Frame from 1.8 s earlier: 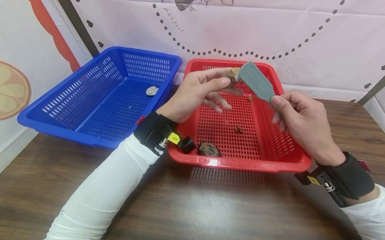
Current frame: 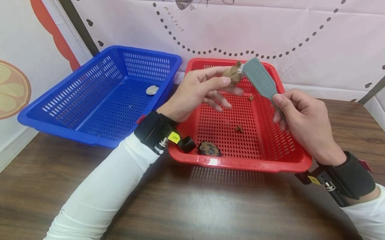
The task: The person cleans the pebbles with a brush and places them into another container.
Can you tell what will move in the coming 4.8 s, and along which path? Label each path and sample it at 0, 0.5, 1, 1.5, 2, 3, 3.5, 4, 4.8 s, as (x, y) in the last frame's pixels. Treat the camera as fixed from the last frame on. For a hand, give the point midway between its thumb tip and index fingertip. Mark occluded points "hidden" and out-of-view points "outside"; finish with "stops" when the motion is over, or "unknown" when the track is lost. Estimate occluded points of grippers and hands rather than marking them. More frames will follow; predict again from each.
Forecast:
gray-green scrub brush: (267, 87) (269, 87) (273, 85) (261, 94) (267, 88) (264, 92) (263, 93) (264, 92) (262, 95)
tan pebble: (233, 76) (235, 75) (234, 78) (229, 82) (232, 75) (232, 73) (231, 76) (225, 73) (227, 85)
left hand: (224, 75) (226, 77) (227, 81) (228, 85) (225, 78) (224, 78) (222, 77) (217, 69) (219, 74)

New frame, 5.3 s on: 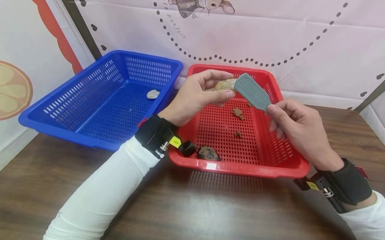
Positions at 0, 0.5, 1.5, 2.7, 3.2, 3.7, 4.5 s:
gray-green scrub brush: (261, 100) (264, 100) (260, 103) (260, 101) (264, 98) (267, 95) (299, 76)
tan pebble: (226, 87) (227, 79) (225, 87) (228, 87) (229, 87) (231, 88) (211, 46)
left hand: (222, 85) (218, 78) (217, 76) (223, 83) (223, 84) (225, 86) (201, 46)
right hand: (260, 115) (262, 114) (260, 116) (259, 114) (261, 113) (263, 110) (288, 95)

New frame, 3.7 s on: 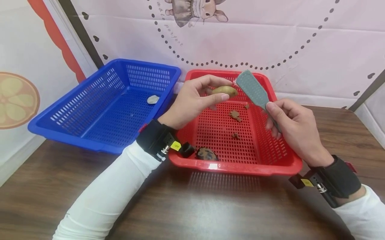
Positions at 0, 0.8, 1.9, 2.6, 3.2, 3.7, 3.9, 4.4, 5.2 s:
gray-green scrub brush: (260, 97) (289, 79) (293, 95) (284, 106) (284, 108) (284, 111) (284, 113) (285, 116) (287, 108)
tan pebble: (225, 92) (204, 54) (147, 56) (143, 79) (141, 95) (143, 95) (140, 97) stops
left hand: (220, 90) (195, 55) (142, 56) (139, 78) (137, 95) (137, 96) (138, 85) (151, 72) (203, 107)
right hand: (257, 112) (280, 96) (284, 106) (276, 114) (275, 116) (275, 119) (274, 120) (274, 121) (278, 115)

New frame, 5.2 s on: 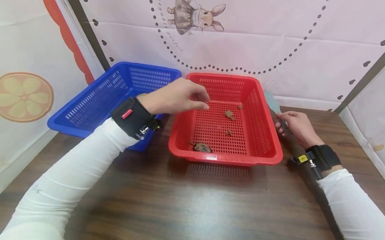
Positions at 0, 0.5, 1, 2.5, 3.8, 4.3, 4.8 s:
gray-green scrub brush: (276, 109) (283, 85) (245, 101) (244, 108) (245, 105) (241, 109) (241, 109)
black pebble: (202, 148) (202, 148) (206, 147) (214, 105) (212, 102) stops
left hand: (200, 107) (202, 132) (201, 150) (208, 105) stops
right hand: (268, 115) (274, 98) (244, 114) (240, 124) (242, 121) (241, 123) (241, 123)

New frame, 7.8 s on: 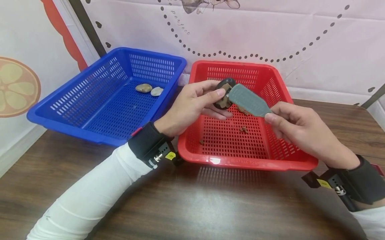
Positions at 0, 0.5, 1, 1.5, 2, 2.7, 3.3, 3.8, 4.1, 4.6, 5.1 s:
gray-green scrub brush: (258, 107) (258, 107) (256, 112) (254, 114) (252, 117) (249, 123) (255, 110) (264, 98) (258, 107) (248, 122) (264, 98)
black pebble: (224, 93) (224, 94) (224, 93) (224, 93) (223, 93) (224, 94) (224, 97) (228, 102) (225, 101) (225, 98) (227, 103)
right hand: (259, 123) (259, 122) (257, 125) (255, 128) (254, 129) (252, 133) (257, 124) (263, 115) (258, 122) (251, 132) (262, 117)

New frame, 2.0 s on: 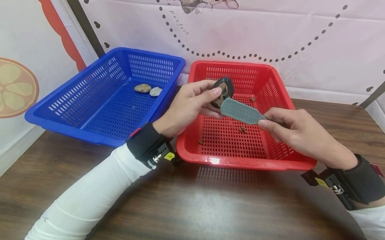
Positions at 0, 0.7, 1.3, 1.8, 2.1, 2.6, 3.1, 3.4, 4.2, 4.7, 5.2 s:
gray-green scrub brush: (251, 117) (248, 123) (254, 110) (263, 98) (257, 107) (247, 122) (263, 97) (259, 104) (256, 108) (257, 107) (260, 102)
black pebble: (222, 93) (223, 94) (223, 97) (227, 102) (224, 101) (224, 97) (226, 103) (226, 104) (222, 100) stops
left hand: (215, 88) (215, 90) (218, 93) (220, 97) (218, 96) (216, 92) (219, 96) (219, 96) (216, 93) stops
right hand: (253, 129) (251, 132) (256, 124) (262, 114) (257, 122) (250, 132) (261, 117) (258, 121) (254, 126) stops

